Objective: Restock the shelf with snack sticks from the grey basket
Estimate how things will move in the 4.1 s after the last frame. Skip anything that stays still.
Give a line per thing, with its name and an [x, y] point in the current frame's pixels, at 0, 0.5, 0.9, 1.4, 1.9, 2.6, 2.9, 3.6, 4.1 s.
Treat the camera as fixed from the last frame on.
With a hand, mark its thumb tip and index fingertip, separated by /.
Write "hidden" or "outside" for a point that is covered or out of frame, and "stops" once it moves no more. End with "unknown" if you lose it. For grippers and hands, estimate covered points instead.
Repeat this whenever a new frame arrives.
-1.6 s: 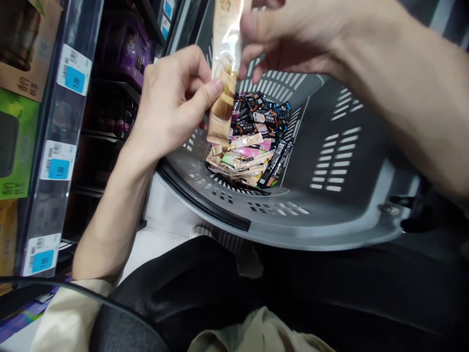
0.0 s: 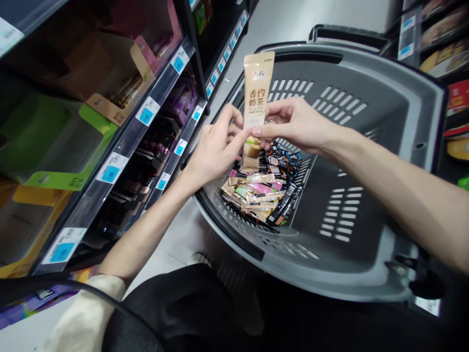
beige milk tea sachet: [255, 111] [265, 94] [258, 99] [269, 89] [282, 109] [275, 112] [271, 112] [190, 113] [158, 193]
left hand: [261, 129]/[246, 134] [257, 141]/[252, 125] unknown
right hand: [249, 136]/[248, 131] [251, 134]/[257, 116] [253, 124]/[267, 108] [256, 113]/[276, 105] [242, 129]/[243, 118] [251, 119]/[254, 106] [246, 129]/[249, 107] [235, 142]/[232, 126] [234, 148]/[238, 141]

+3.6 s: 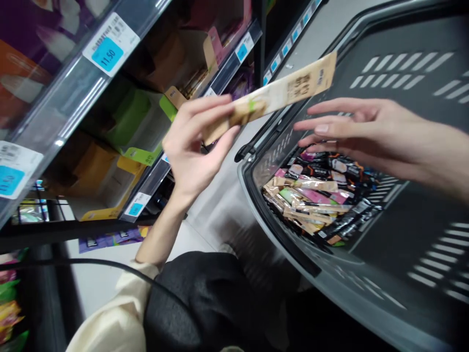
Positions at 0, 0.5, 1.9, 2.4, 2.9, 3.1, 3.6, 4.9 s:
beige milk tea sachet: [270, 98] [207, 178] hidden hidden hidden hidden hidden hidden
left hand: [243, 133]/[241, 113] [192, 197]/[185, 191] [180, 87]/[183, 91] [212, 68]/[196, 73] [315, 161]/[340, 152] [309, 167]/[322, 156] [307, 167]/[330, 147] [332, 103]/[346, 80]
right hand: [309, 135]/[303, 116] [301, 141]/[302, 135] [296, 145]/[286, 149] [297, 155]/[296, 151] [323, 187]/[317, 184] [318, 189]/[318, 183] [319, 175]/[314, 167] unknown

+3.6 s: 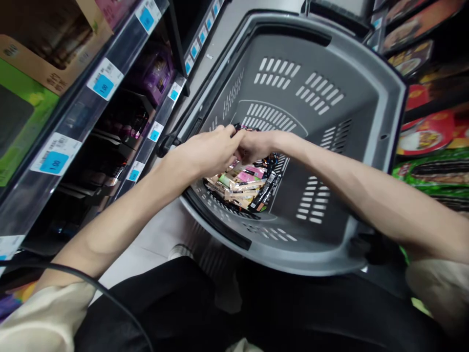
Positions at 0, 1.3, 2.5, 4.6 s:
beige milk tea sachet: hidden [287, 39] [281, 50] hidden
left hand: [231, 157]/[244, 137] [234, 96]/[241, 74] [233, 99]/[241, 72] [248, 134]/[265, 105]
right hand: [242, 162]/[237, 156] outside [301, 34]/outside [235, 187]/[240, 181]

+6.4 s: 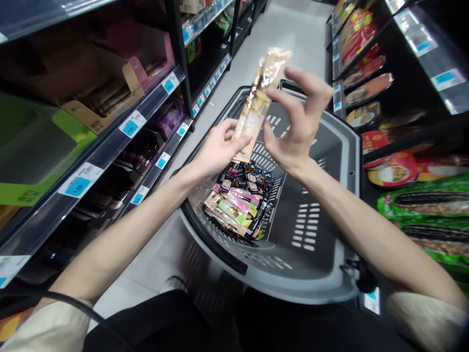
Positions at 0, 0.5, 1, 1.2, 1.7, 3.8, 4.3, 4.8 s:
beige milk tea sachet: [259, 104] [244, 98] [249, 93] [253, 102] [246, 151] hidden hidden hidden
beige milk tea sachet: [249, 102] [264, 109] [261, 113] [260, 121] [249, 160] [261, 101] [254, 109] [268, 100]
left hand: [257, 136]/[248, 128] [257, 137]/[241, 124] [255, 136]/[242, 121] [246, 141]/[243, 125] [233, 156]/[244, 130] [115, 98]/[110, 87] [206, 80]/[212, 89] [262, 109]/[256, 92]
right hand: [251, 123]/[253, 105] [255, 112]/[257, 114] [262, 107]/[261, 112] [316, 83]/[305, 77] [251, 161]/[262, 159] [247, 117]/[245, 123] [252, 102]/[240, 120] [251, 116]/[250, 112]

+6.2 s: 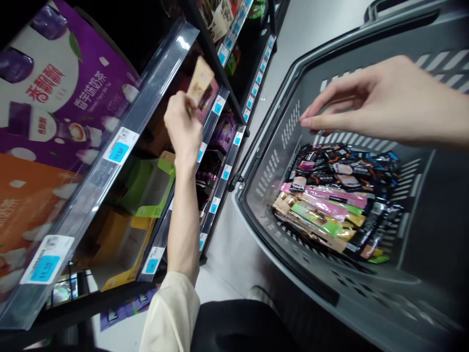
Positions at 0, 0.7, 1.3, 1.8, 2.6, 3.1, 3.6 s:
pink milk tea sachet: hidden hidden hidden hidden [319, 198] [330, 124] [315, 109]
pink milk tea sachet: hidden hidden hidden hidden hidden [314, 123] [274, 105]
left hand: [194, 107]/[194, 109] [184, 146]/[183, 144] [200, 130]/[195, 133] [297, 149]/[308, 142] [297, 154]/[305, 151] [334, 151]/[317, 145] [285, 102]/[293, 110]
right hand: [306, 127]/[305, 123] [293, 128]/[303, 127] [294, 166]/[293, 166] [324, 215]/[303, 203] [308, 161]/[319, 167] [324, 133]/[321, 108] [323, 87]/[337, 78]

